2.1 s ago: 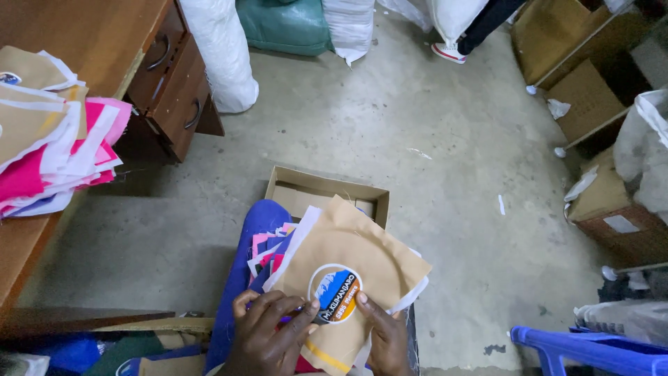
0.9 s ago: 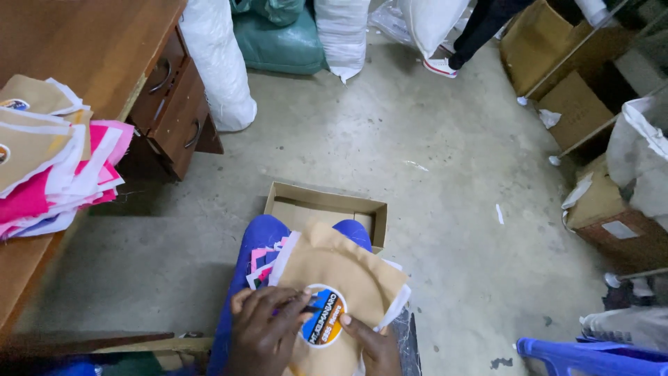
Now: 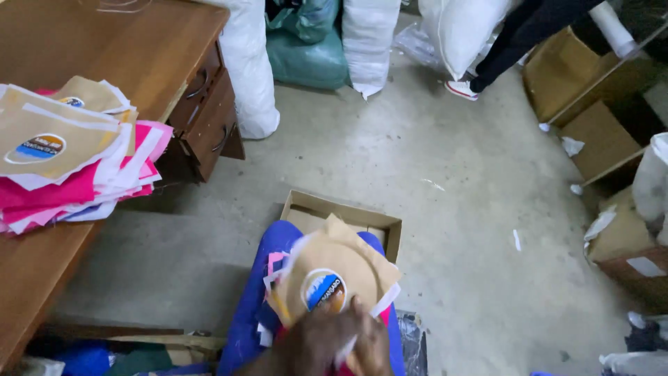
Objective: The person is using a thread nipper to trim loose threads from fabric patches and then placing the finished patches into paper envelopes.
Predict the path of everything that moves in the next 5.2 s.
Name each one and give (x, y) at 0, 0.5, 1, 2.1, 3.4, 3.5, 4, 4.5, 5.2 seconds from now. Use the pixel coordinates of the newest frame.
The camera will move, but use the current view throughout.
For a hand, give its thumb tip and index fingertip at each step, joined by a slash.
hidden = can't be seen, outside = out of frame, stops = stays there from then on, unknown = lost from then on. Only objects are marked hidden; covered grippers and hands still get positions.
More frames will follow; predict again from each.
purple thread nipper: (294, 319) (285, 299) (293, 326) hidden (320, 329) (320, 328) (327, 329) (325, 326) (325, 338)
tan fabric patch with round logo: (332, 280) (334, 307) (329, 314) (346, 296) (336, 322) stops
left hand: (338, 338)/(354, 327) (296, 296)/(303, 281) (285, 331)/(301, 306) (297, 327)/(316, 314) (325, 340)/(330, 309) (325, 340)/(330, 307) (317, 339)/(335, 312) (314, 338)/(327, 305) (322, 346)/(330, 315)
right hand: (363, 303)/(349, 301) (352, 316)/(360, 301) (357, 324)/(366, 299) (401, 293)/(360, 282) (364, 313)/(349, 312) (364, 313)/(349, 313) (365, 312)/(349, 309) (361, 318)/(344, 315) (366, 316)/(356, 312)

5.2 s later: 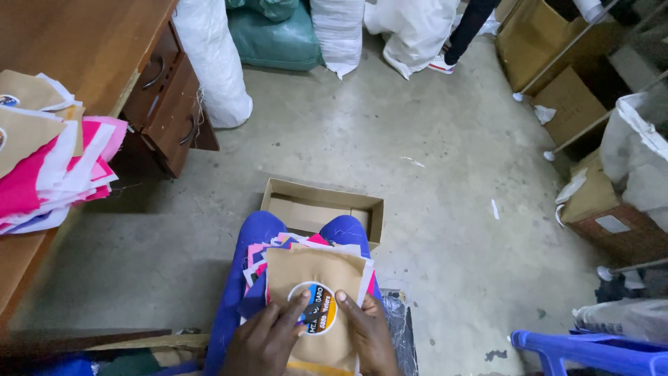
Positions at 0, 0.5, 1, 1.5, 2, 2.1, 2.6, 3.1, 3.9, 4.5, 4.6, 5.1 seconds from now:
purple thread nipper: (302, 322) (323, 325) (314, 319) (315, 319) (305, 322) (305, 319) (307, 322) (309, 317) (311, 315) (301, 314) stops
tan fabric patch with round logo: (314, 305) (313, 304) (314, 309) (315, 310) (323, 299) (321, 299) (322, 297) (322, 293) (325, 295) (324, 298) (324, 299) (320, 305)
left hand: (299, 331)/(305, 299) (306, 334)/(321, 305) (303, 331)/(312, 304) (303, 330)/(314, 304) (314, 336)/(317, 309) (314, 333)/(317, 304) (320, 333)/(320, 306) (312, 329)/(311, 304) (312, 329)/(315, 302) (301, 330)/(319, 309) stops
right hand: (341, 296)/(332, 293) (340, 296)/(327, 295) (342, 300)/(330, 301) (343, 302)/(332, 301) (353, 296)/(343, 289) (350, 295)/(340, 288) (350, 295)/(338, 283) (352, 292)/(342, 281) (353, 290)/(342, 281) (351, 289)/(342, 285) (350, 289)/(342, 284) (345, 291)/(334, 286)

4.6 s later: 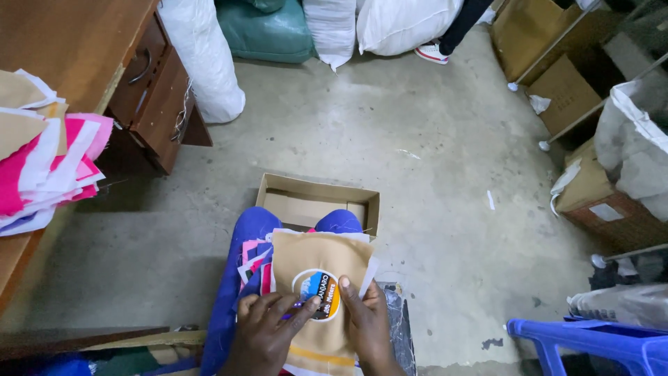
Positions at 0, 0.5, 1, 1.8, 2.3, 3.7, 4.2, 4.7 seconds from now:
purple thread nipper: (296, 308) (293, 305) (291, 306) (296, 315) (296, 312) (302, 342) (230, 293) (136, 230)
tan fabric patch with round logo: (319, 292) (316, 299) (314, 298) (334, 291) (336, 294) (305, 288) (306, 279) (307, 272)
tan fabric patch with round logo: (16, 134) (16, 134) (16, 134) (16, 134) (16, 134) (16, 134) (16, 134) (105, 145)
left hand: (297, 323)/(315, 302) (296, 320)/(311, 302) (295, 319)/(309, 297) (304, 329)/(309, 302) (302, 329)/(312, 307) (308, 350)/(318, 339) (54, 143)/(41, 109) (130, 222)/(142, 188)
right hand: (345, 282)/(338, 277) (340, 285)/(330, 280) (338, 288)/(329, 278) (352, 294)/(351, 277) (354, 297)/(357, 285) (331, 281)/(319, 278) unknown

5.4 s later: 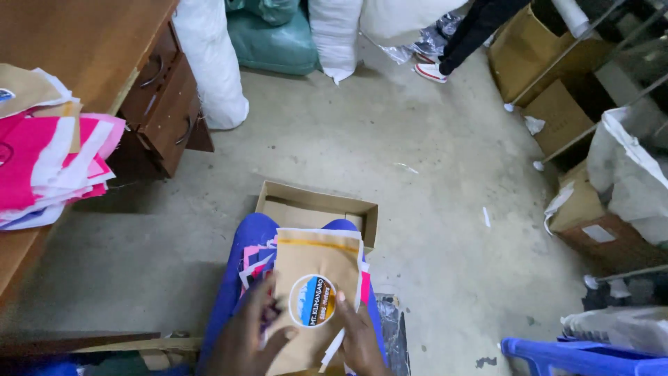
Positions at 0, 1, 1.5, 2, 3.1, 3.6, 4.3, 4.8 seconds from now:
purple thread nipper: (269, 310) (303, 310) (306, 312) (309, 314) (299, 310) (300, 308) (298, 309) (302, 324)
tan fabric patch with round logo: (315, 296) (306, 304) (310, 304) (311, 308) (308, 307) (308, 307) (311, 309) (315, 305)
left hand: (293, 337)/(271, 279) (299, 326)/(303, 297) (301, 328)/(299, 303) (305, 330)/(302, 303) (290, 320)/(296, 296) (290, 322)/(295, 299) (290, 324)/(296, 298) (298, 332)/(303, 308)
right hand: (344, 300)/(329, 292) (340, 302)/(323, 292) (345, 303)/(330, 292) (344, 308)/(336, 295) (344, 301)/(328, 299) (345, 303)/(331, 298) (349, 305)/(342, 302) (352, 302)/(339, 299)

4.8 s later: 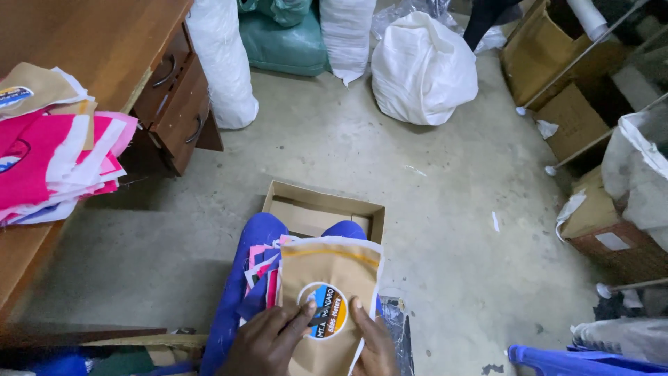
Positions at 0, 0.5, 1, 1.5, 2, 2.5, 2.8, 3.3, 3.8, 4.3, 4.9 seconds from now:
purple thread nipper: (309, 323) (324, 332) (324, 334) (318, 331) (321, 332) (315, 328) (324, 328) (320, 324) (322, 325) (323, 322) (317, 316)
tan fabric patch with round logo: (325, 303) (328, 308) (328, 309) (329, 307) (328, 310) (326, 310) (329, 309) (340, 282) (343, 284) (336, 284) (333, 283)
left hand: (304, 331)/(311, 306) (311, 341)/(321, 315) (309, 342)/(323, 321) (308, 344)/(323, 321) (303, 341)/(324, 322) (303, 340)/(323, 320) (309, 338)/(322, 316) (309, 331)/(317, 308) (311, 339)/(320, 309) (316, 336)/(316, 311) (314, 330)/(312, 308)
right hand: (359, 303)/(345, 300) (350, 306)/(339, 302) (349, 308)/(340, 312) (350, 313)/(342, 309) (347, 311)/(340, 306) (346, 314)/(340, 305) (352, 312)/(340, 307) (356, 306)/(348, 291) (356, 311)/(357, 293) (349, 311)/(344, 297) (345, 309)/(343, 290)

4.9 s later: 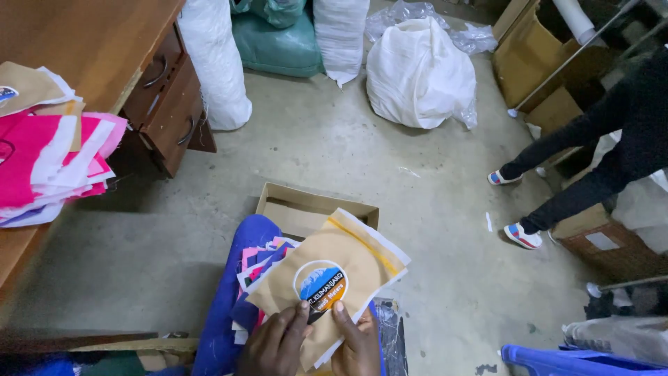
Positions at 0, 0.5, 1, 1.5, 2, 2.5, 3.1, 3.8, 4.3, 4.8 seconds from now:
purple thread nipper: (310, 316) (311, 315) (312, 315) (305, 315) (302, 311) (297, 310) (302, 309) stops
left hand: (307, 331)/(305, 308) (307, 329)/(303, 308) (308, 329)/(305, 307) (298, 330)/(298, 306) (298, 323)/(293, 301) (297, 326)/(291, 305) (302, 326)/(296, 303) (299, 326)/(293, 302) (296, 322)/(295, 302) (300, 327)/(296, 302)
right hand: (338, 309)/(335, 290) (338, 311)/(338, 291) (341, 310)/(339, 294) (352, 309)/(344, 308) (350, 316)/(337, 312) (356, 307)/(341, 295) (356, 309)/(341, 294) (357, 306)/(339, 292) (354, 307)/(334, 296) (355, 309)/(339, 299)

